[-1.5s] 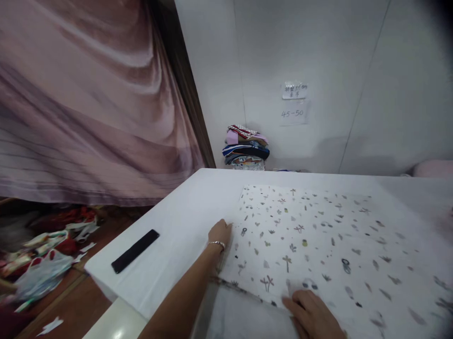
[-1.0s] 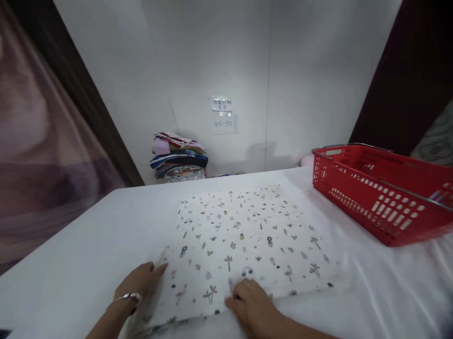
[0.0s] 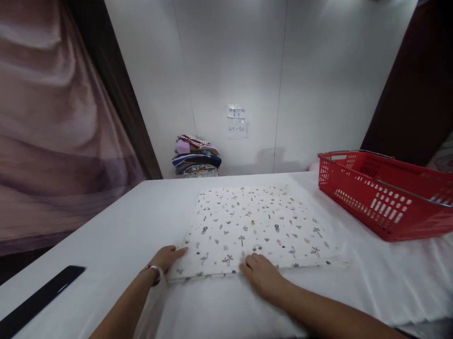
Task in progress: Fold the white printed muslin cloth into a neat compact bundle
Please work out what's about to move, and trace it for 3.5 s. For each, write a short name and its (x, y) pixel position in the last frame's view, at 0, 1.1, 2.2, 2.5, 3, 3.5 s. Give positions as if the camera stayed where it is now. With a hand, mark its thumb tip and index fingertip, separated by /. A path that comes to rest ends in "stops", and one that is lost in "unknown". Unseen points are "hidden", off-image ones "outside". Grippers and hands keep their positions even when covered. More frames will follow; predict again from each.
white printed muslin cloth: (251, 224) (257, 229) stops
left hand: (188, 248)/(180, 255) (175, 273)/(173, 268) (170, 282)/(169, 287) (174, 279)/(171, 285) (173, 277)/(169, 285) (177, 280)/(170, 293)
right hand: (247, 271)/(245, 271) (250, 273)/(239, 270) (239, 276)/(232, 272) stops

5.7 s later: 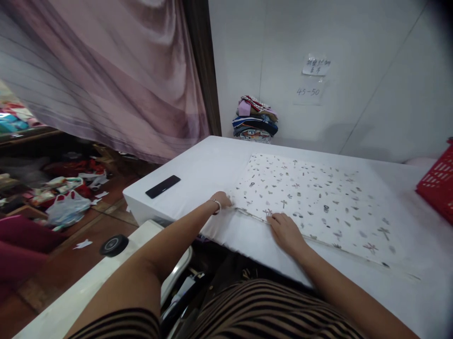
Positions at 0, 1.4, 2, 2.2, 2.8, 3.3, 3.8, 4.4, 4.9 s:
white printed muslin cloth: (308, 198) (301, 196) stops
right hand: (273, 224)/(267, 220) (249, 213)/(250, 216) (251, 215)/(250, 216) (252, 214)/(248, 212) (251, 218)/(249, 218) (254, 214)/(248, 211) (254, 215)/(249, 216) (254, 210)/(249, 212) (252, 220)/(249, 218)

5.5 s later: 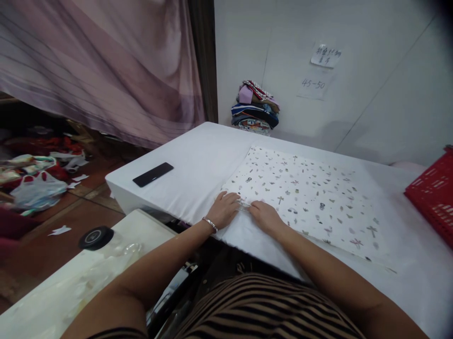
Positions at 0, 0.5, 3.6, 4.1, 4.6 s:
white printed muslin cloth: (302, 193) (302, 194) (281, 186) (287, 186) (288, 186)
right hand: (251, 211)/(250, 214) (251, 214)/(244, 208) (390, 264)/(387, 264) (348, 246)/(349, 229) (350, 249)/(349, 233)

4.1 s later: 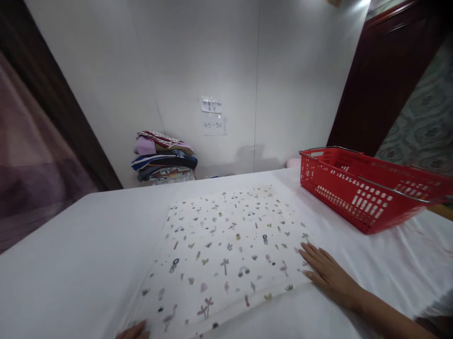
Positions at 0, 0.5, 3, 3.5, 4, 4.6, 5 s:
white printed muslin cloth: (230, 237) (231, 239) (251, 229) (278, 221) (277, 227) (270, 229) (271, 227)
right hand: (307, 274)/(298, 251) (309, 270)/(300, 251) (284, 246)/(284, 246) (319, 250)/(320, 252) (322, 255)/(319, 253) (324, 254)/(330, 260) (327, 257)/(338, 266)

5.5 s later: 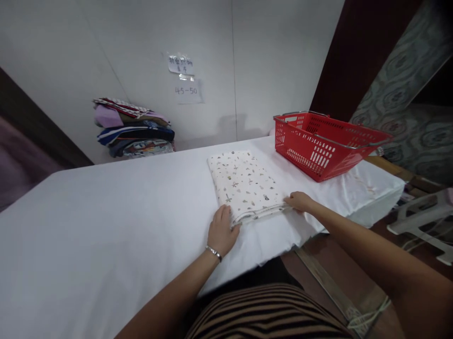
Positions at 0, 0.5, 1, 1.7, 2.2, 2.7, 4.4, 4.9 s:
white printed muslin cloth: (244, 182) (245, 181) (245, 182) (245, 183) (243, 184) (236, 193) (210, 228) (179, 166)
left hand: (237, 225)/(231, 207) (242, 218)/(238, 203) (236, 220)/(235, 206) (231, 225)/(234, 215) (227, 226)/(229, 220) (192, 230)/(199, 223) unknown
right hand: (286, 199)/(291, 204) (285, 199)/(290, 204) (286, 200)/(289, 202) (285, 200)/(288, 202) (283, 201)/(286, 206) (267, 221)/(272, 226) (264, 195)/(263, 192) (255, 143)/(252, 138)

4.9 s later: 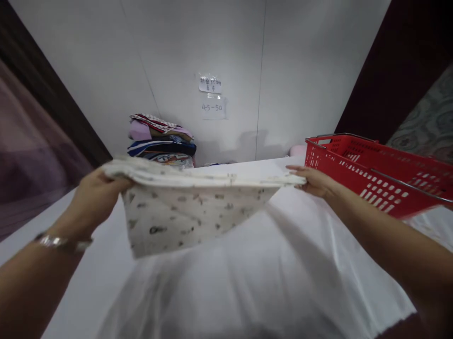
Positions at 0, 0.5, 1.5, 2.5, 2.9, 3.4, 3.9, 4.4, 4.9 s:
white printed muslin cloth: (202, 200) (231, 184) (239, 210) stops
left hand: (137, 161)/(137, 158) (174, 199)/(174, 194) (222, 243)/(225, 236) (235, 232)/(236, 234) (243, 235)/(245, 235) (242, 232)/(243, 234) (243, 234)/(244, 236) (241, 238)/(244, 235) (241, 233)/(241, 234)
right hand: (291, 173)/(287, 166) (291, 185)/(289, 178) (265, 228)/(260, 227) (256, 229)/(254, 232) (256, 229)/(253, 231) (255, 234)/(249, 231) (256, 232)/(251, 233) stops

